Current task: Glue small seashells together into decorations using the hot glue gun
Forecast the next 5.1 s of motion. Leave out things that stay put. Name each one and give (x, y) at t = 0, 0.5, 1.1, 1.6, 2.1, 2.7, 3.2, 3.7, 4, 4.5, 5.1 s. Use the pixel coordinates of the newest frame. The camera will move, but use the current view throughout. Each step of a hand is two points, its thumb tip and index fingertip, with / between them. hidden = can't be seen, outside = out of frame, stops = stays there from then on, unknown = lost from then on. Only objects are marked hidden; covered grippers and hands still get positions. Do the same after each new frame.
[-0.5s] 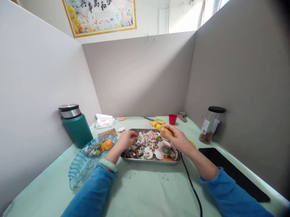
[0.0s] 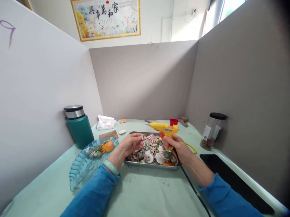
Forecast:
yellow hot glue gun: (166, 130) (163, 133) (163, 131) (164, 131) (167, 128) (173, 128) (166, 136) stops
small seashell: (142, 137) (142, 136) (155, 143) (154, 141) (156, 141) (148, 134) (142, 131) (145, 133) stops
left hand: (144, 138)/(143, 137) (143, 137)/(144, 136) (156, 143)/(154, 143) (156, 141)/(155, 143) (160, 143)/(157, 142) (148, 136)/(149, 134) (140, 132)/(142, 130) (141, 134)/(144, 132) stops
right hand: (164, 136)/(167, 144) (160, 141)/(163, 149) (158, 140)/(158, 138) (158, 141)/(159, 139) (161, 138)/(161, 137) (164, 135)/(165, 135) (159, 142)/(159, 140) stops

